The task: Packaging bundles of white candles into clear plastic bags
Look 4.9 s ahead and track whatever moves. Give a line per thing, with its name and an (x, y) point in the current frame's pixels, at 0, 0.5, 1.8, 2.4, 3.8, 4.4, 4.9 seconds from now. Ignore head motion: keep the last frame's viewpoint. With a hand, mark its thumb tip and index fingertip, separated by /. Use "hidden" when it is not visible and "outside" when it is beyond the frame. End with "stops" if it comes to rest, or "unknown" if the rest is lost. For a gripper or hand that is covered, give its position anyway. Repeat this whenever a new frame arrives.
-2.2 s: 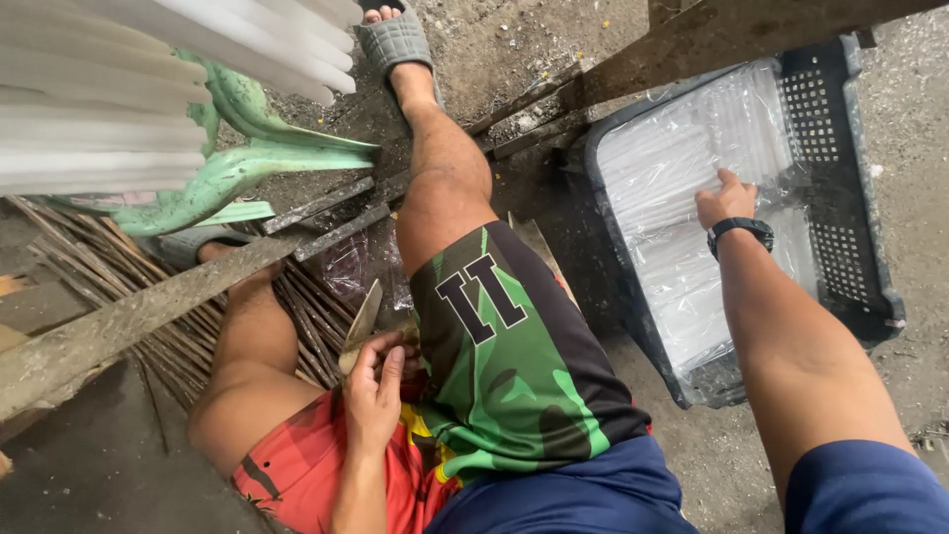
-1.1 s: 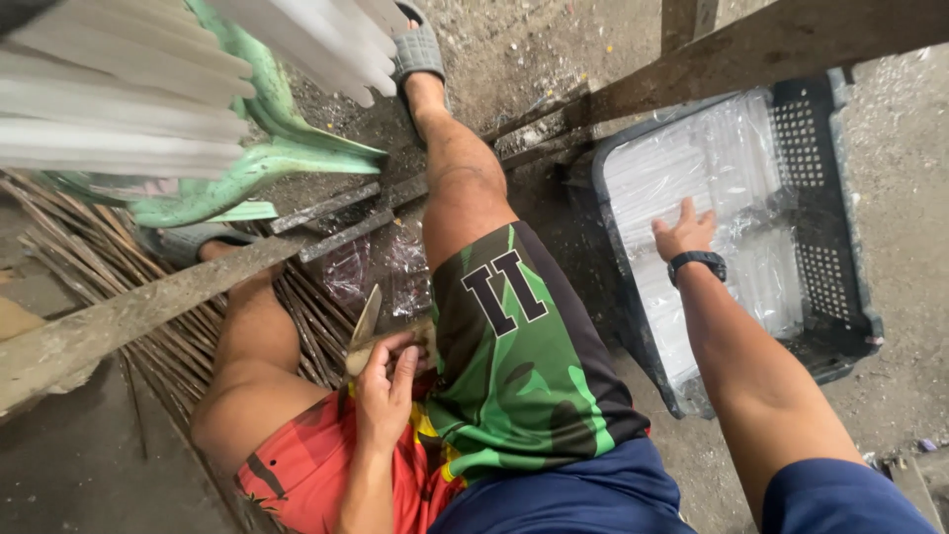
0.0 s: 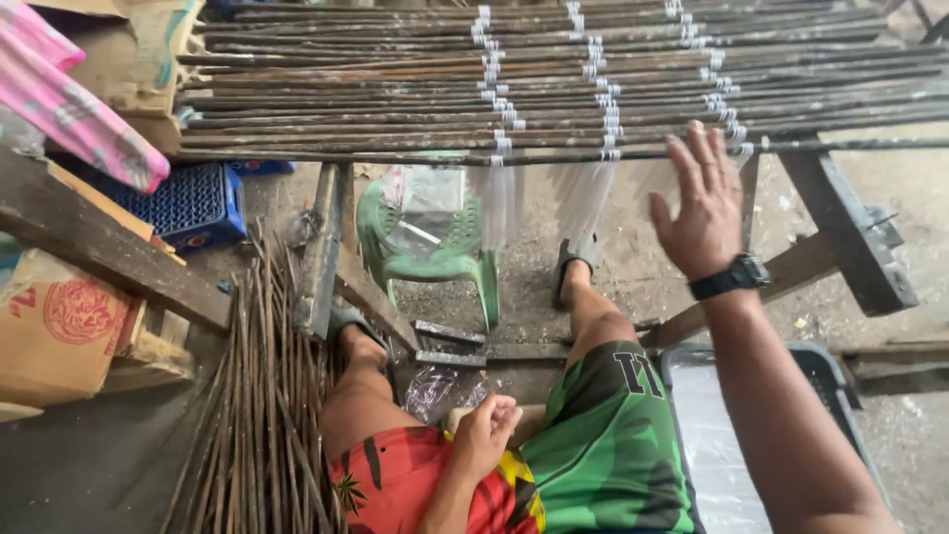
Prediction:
long wax-flecked wooden rod: (564, 156) (562, 216) (488, 235) (537, 214) (531, 239) stops
bundle of white candles: (498, 205) (498, 205) (514, 307) (438, 311) (449, 378) (460, 370) (461, 374)
left hand: (516, 410)/(513, 409) (518, 407)/(512, 403) (505, 289)/(512, 284) (444, 305)/(453, 287) (434, 351)/(436, 355) (439, 340)/(445, 344) (446, 348)/(450, 347)
right hand: (655, 195)/(670, 140) (698, 252)/(715, 216) (543, 269)/(542, 246) (644, 207)/(616, 209) (421, 245)/(417, 249) (424, 233)/(425, 237) (438, 163)/(441, 160)

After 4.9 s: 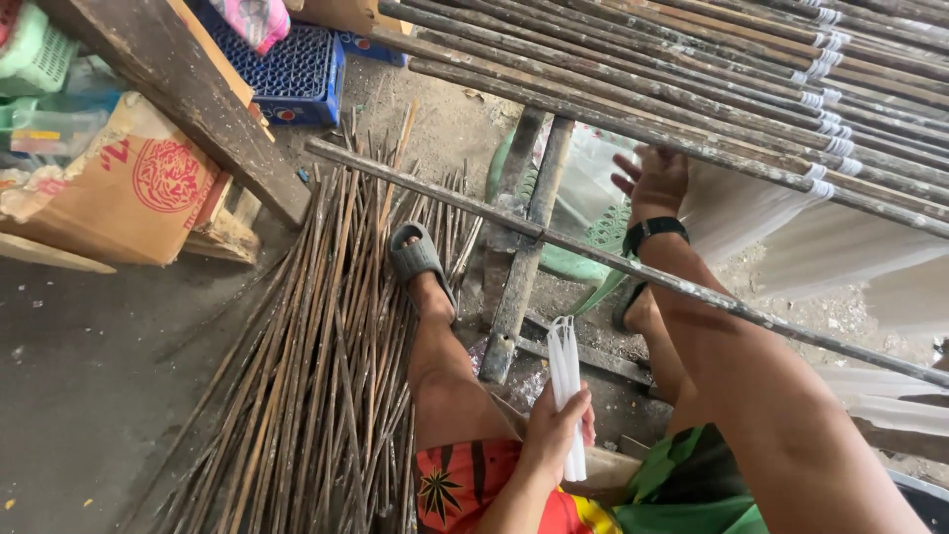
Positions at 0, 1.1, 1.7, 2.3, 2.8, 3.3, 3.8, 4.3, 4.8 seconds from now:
bundle of white candles: (566, 398) (627, 532) outside outside outside (649, 521) outside outside (645, 500)
clear plastic bag: hidden (671, 533) (734, 513) (729, 528) outside outside (738, 508) (725, 470) (709, 430)
left hand: (589, 391)/(587, 385) outside/(645, 525) outside outside/(698, 529) outside outside/(679, 523) outside outside (674, 521)/(668, 509)
right hand: (646, 148)/(649, 145) outside (767, 522)/(753, 526) outside outside outside outside/(759, 529) (740, 500)/(727, 477) (697, 474)/(678, 460)

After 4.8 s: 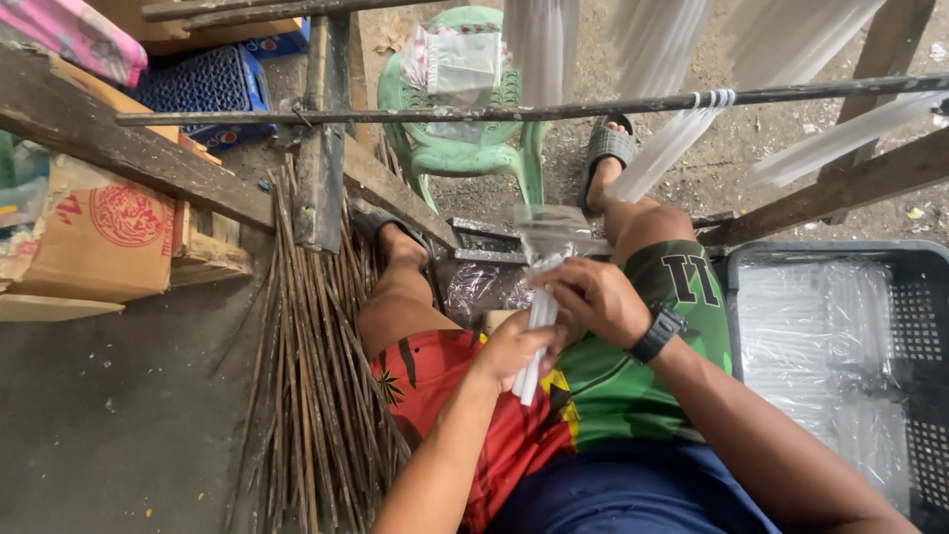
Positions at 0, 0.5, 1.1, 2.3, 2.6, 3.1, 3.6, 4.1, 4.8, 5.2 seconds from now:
bundle of white candles: (540, 329) (541, 339) (538, 314) (599, 315) (592, 326) (603, 328) (628, 307) (587, 405) (607, 339) (606, 325)
clear plastic bag: (549, 245) (538, 272) (540, 311) (606, 319) (597, 330) (607, 333) (617, 312) (587, 392) (616, 318) (618, 312)
left hand: (566, 337)/(563, 330) (569, 335)/(565, 335) (534, 282)/(541, 295) (565, 392)/(541, 341) (552, 384)/(544, 366) (539, 377)/(533, 376) (543, 386)/(537, 333) (571, 399)/(565, 378) (574, 374)/(568, 362) (572, 385)/(556, 351)
right hand: (546, 284)/(533, 281) (558, 266)/(545, 259) (542, 293)/(536, 290) (605, 301)/(592, 263) (590, 311)/(581, 285) (612, 304)/(596, 278) (649, 285)/(641, 257) (673, 439)/(581, 355) (623, 310)/(610, 265) (638, 287)/(620, 276)

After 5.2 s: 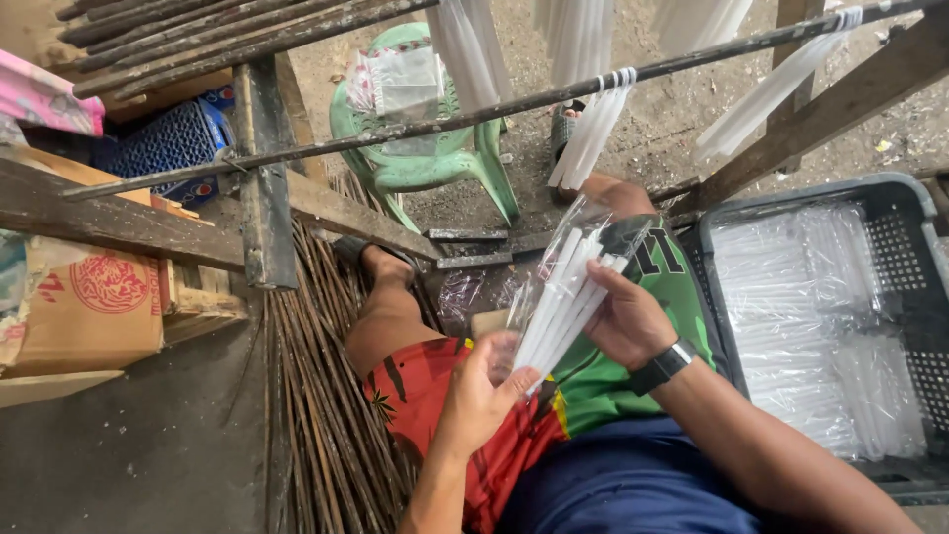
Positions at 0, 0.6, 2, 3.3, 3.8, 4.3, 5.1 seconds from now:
bundle of white candles: (560, 309) (623, 310) (788, 325) (811, 340) stops
clear plastic bag: (569, 294) (633, 300) (788, 325) (811, 340) stops
left hand: (537, 372)/(520, 342) (525, 360)/(525, 357) (560, 341)/(560, 344) stops
right hand: (587, 267)/(572, 258) (639, 278)/(615, 250) (812, 331)/(805, 333) (856, 352)/(879, 348) (804, 329)/(837, 313) (783, 330)/(819, 310) (777, 345)/(814, 323)

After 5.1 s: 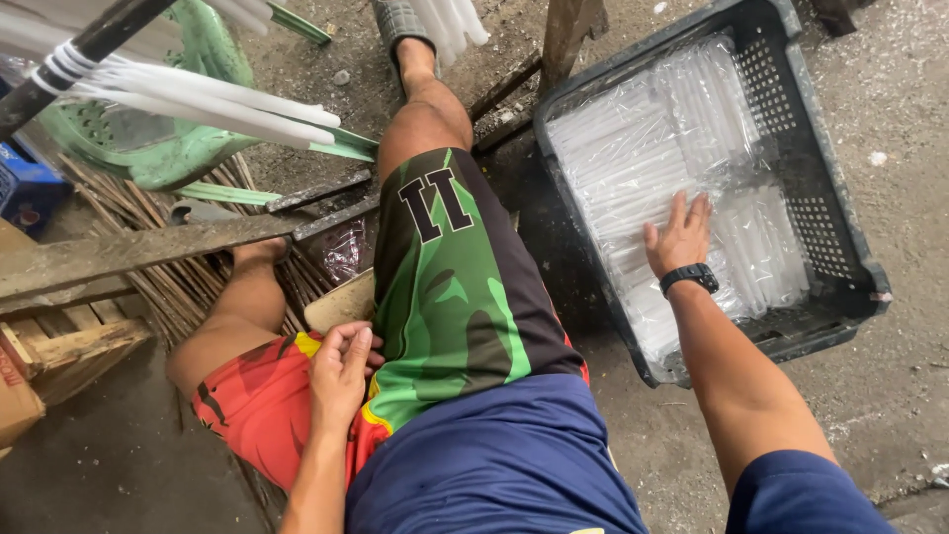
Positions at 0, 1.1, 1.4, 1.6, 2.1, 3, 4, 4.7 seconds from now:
long wax-flecked wooden rod: (96, 42) (200, 29) (195, 18) (154, 20) outside outside (87, 1) outside
bundle of white candles: (208, 101) (255, 119) (248, 187) (170, 231) outside outside outside outside
left hand: (365, 332)/(369, 328) (212, 164)/(212, 142) (205, 283)/(232, 237) (83, 333)/(105, 299) outside outside outside outside
right hand: (648, 229)/(682, 194) outside outside/(24, 34) (15, 41)/(55, 5) outside outside outside outside

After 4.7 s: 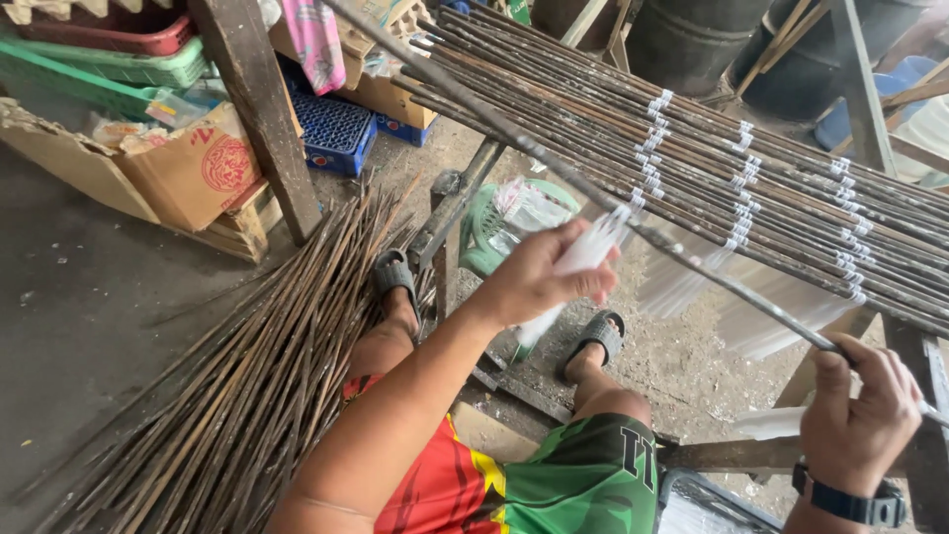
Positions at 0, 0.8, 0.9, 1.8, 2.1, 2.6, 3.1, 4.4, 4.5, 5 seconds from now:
long wax-flecked wooden rod: (638, 227) (613, 236) (616, 228) (621, 300) stops
bundle of white candles: (575, 270) (291, 116) (207, 105) (526, 428) (523, 387) (523, 372) (535, 361) (526, 366) (528, 364) (472, 339)
clear plastic bag: hidden hidden hidden hidden hidden hidden hidden (535, 202) (537, 203) (526, 308)
left hand: (609, 282)/(610, 267) (280, 61)/(286, 77) (176, 53)/(196, 57) (559, 415)/(552, 425) (533, 409)/(528, 412) (526, 385)/(527, 379) (533, 377)/(528, 383) (525, 383)/(522, 385) (526, 381)/(523, 384) (487, 357)/(487, 361)
right hand: (822, 348)/(825, 344) (808, 348)/(807, 343) (805, 340)/(809, 341) (552, 361)/(531, 369) (550, 332)/(532, 338) (529, 256)/(527, 254) (525, 250)/(525, 248) (570, 183)/(568, 182) (574, 184)/(578, 179) (569, 295)/(557, 300)

